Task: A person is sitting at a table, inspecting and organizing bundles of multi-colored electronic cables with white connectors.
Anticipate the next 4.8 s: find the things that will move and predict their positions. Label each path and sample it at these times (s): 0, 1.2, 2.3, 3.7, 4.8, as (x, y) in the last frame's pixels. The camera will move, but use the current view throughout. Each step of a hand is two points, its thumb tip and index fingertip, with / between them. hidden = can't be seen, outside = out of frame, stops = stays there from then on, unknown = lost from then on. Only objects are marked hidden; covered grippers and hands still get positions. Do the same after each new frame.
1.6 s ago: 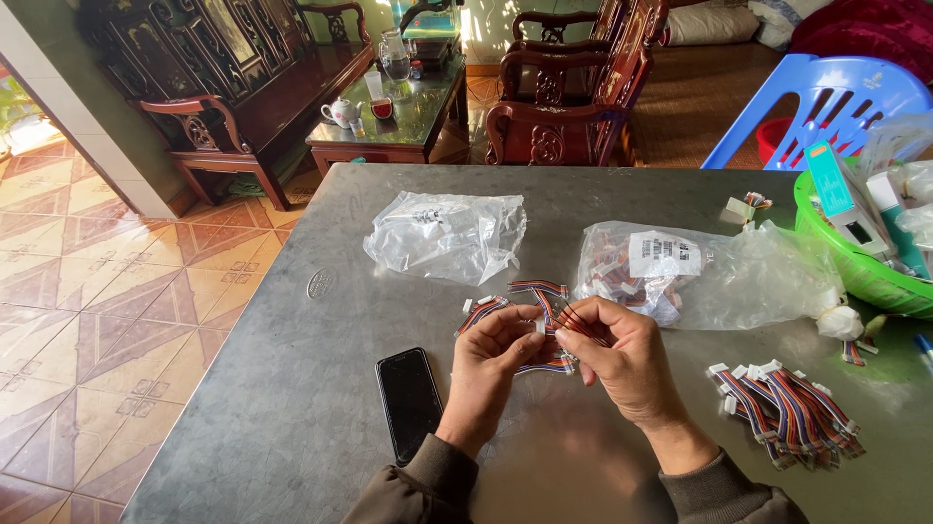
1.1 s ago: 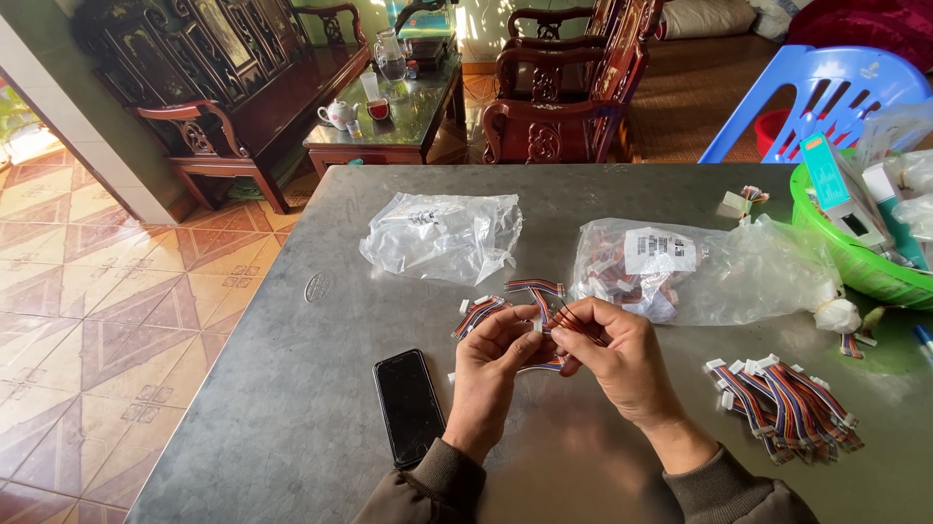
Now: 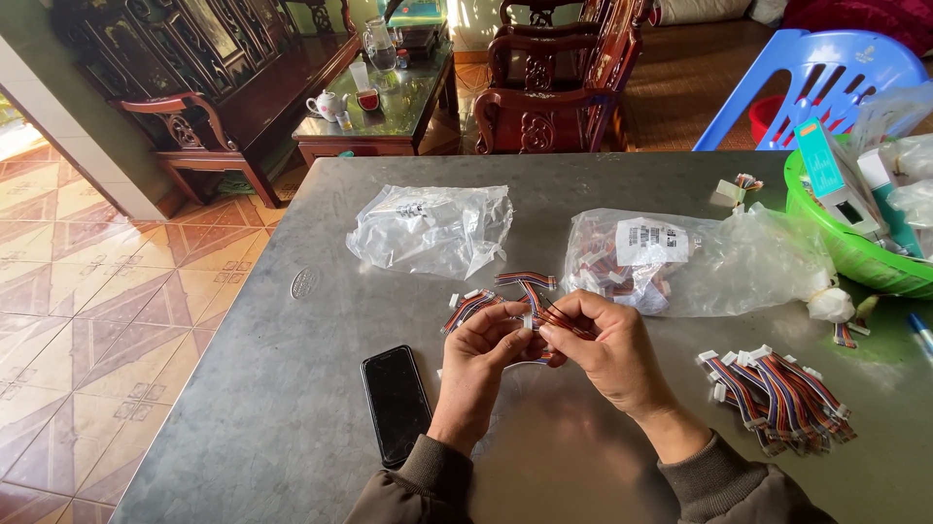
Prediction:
left hand: (530, 331)/(529, 309) (527, 322)/(523, 332) (535, 337)/(534, 312) stops
right hand: (544, 329)/(547, 333) (539, 338)/(541, 337) (559, 332)/(570, 342) (550, 328)/(550, 336) (549, 324)/(551, 340)

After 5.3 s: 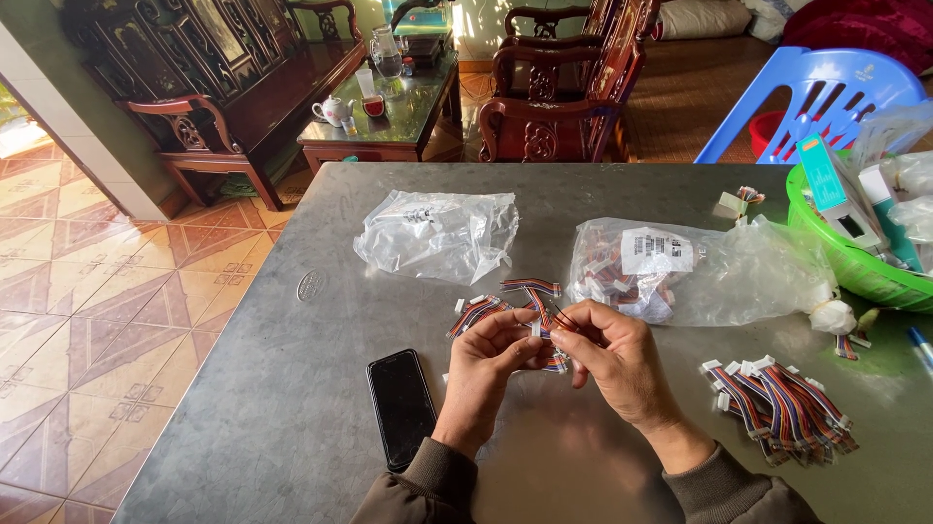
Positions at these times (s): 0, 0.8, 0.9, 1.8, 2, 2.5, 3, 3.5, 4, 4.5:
left hand: (540, 340)/(537, 317) (538, 337)/(531, 326) (537, 336)/(532, 325) (536, 332)/(533, 337) (537, 332)/(534, 338) (541, 343)/(539, 323) stops
right hand: (557, 333)/(560, 345) (563, 332)/(545, 336) (560, 333)/(546, 340) (553, 339)/(548, 345) (557, 338)/(552, 343) (573, 334)/(572, 345) (571, 337)/(577, 353) (568, 337)/(576, 355) (564, 332)/(567, 349) (560, 334)/(561, 343)

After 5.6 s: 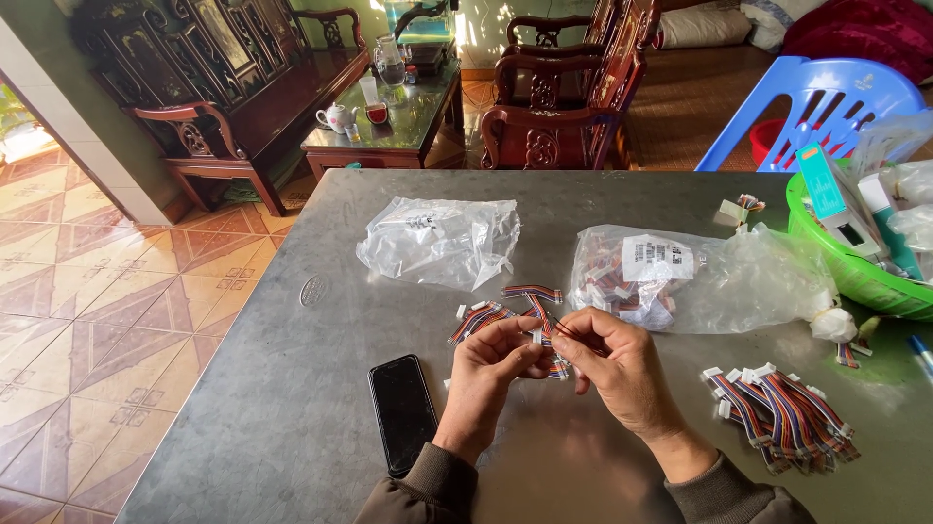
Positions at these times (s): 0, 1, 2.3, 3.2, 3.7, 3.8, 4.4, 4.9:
left hand: (540, 345)/(541, 324) (538, 343)/(537, 331) (540, 338)/(541, 347) (546, 354)/(547, 332) stops
right hand: (557, 340)/(562, 354) (557, 341)/(546, 338) (557, 342)/(562, 357) (574, 340)/(576, 354) stops

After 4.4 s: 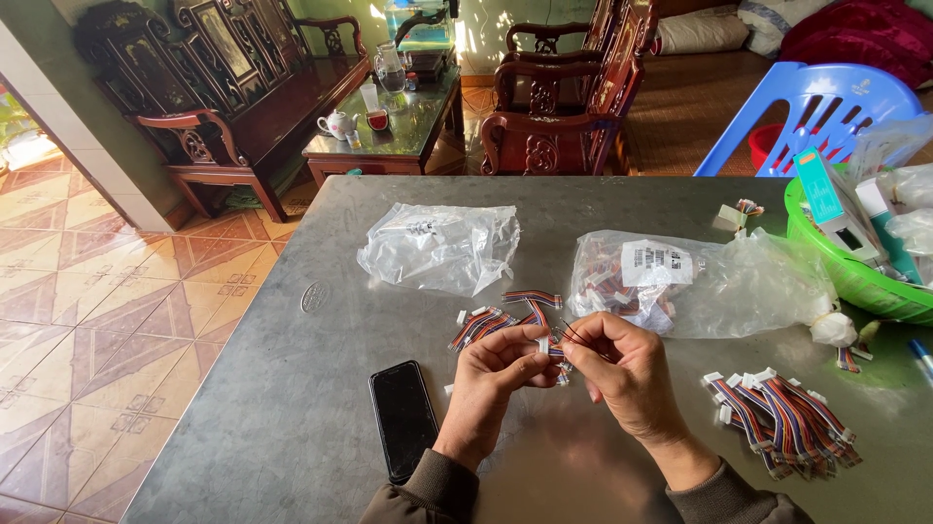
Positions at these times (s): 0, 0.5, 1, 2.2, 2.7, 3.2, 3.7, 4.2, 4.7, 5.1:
left hand: (546, 354)/(549, 333) (546, 353)/(548, 332) (545, 354)/(547, 332) (543, 353)/(545, 330) (541, 352)/(545, 329) (542, 353)/(546, 332) (542, 352)/(545, 331) (542, 353)/(545, 331) (535, 348)/(537, 331) (533, 340)/(537, 335)
right hand: (569, 345)/(575, 360) (570, 345)/(573, 359) (565, 344)/(570, 361) (560, 343)/(564, 358) (559, 342)/(562, 359) (564, 337)/(571, 363) (561, 347)/(563, 358) (560, 344)/(564, 360) (556, 345)/(550, 350) (553, 345)/(552, 358)

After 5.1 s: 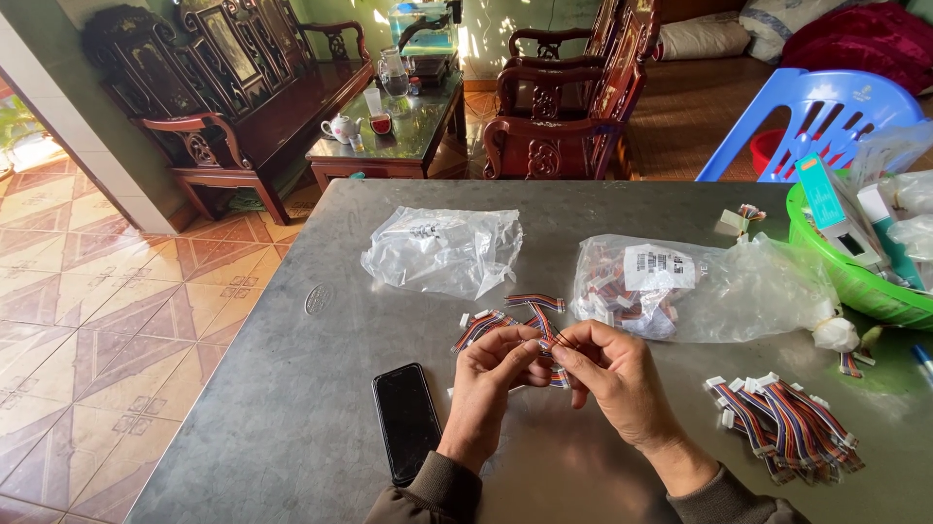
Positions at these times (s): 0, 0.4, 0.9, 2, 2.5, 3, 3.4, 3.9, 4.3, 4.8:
left hand: (536, 344)/(540, 339) (538, 343)/(538, 349) (540, 345)/(540, 355) (549, 359)/(550, 340) stops
right hand: (555, 349)/(554, 362) (554, 359)/(554, 372) (557, 350)/(559, 365) (574, 353)/(578, 365) (570, 352)/(576, 364) (569, 349)/(577, 364) (567, 352)/(571, 365) stops

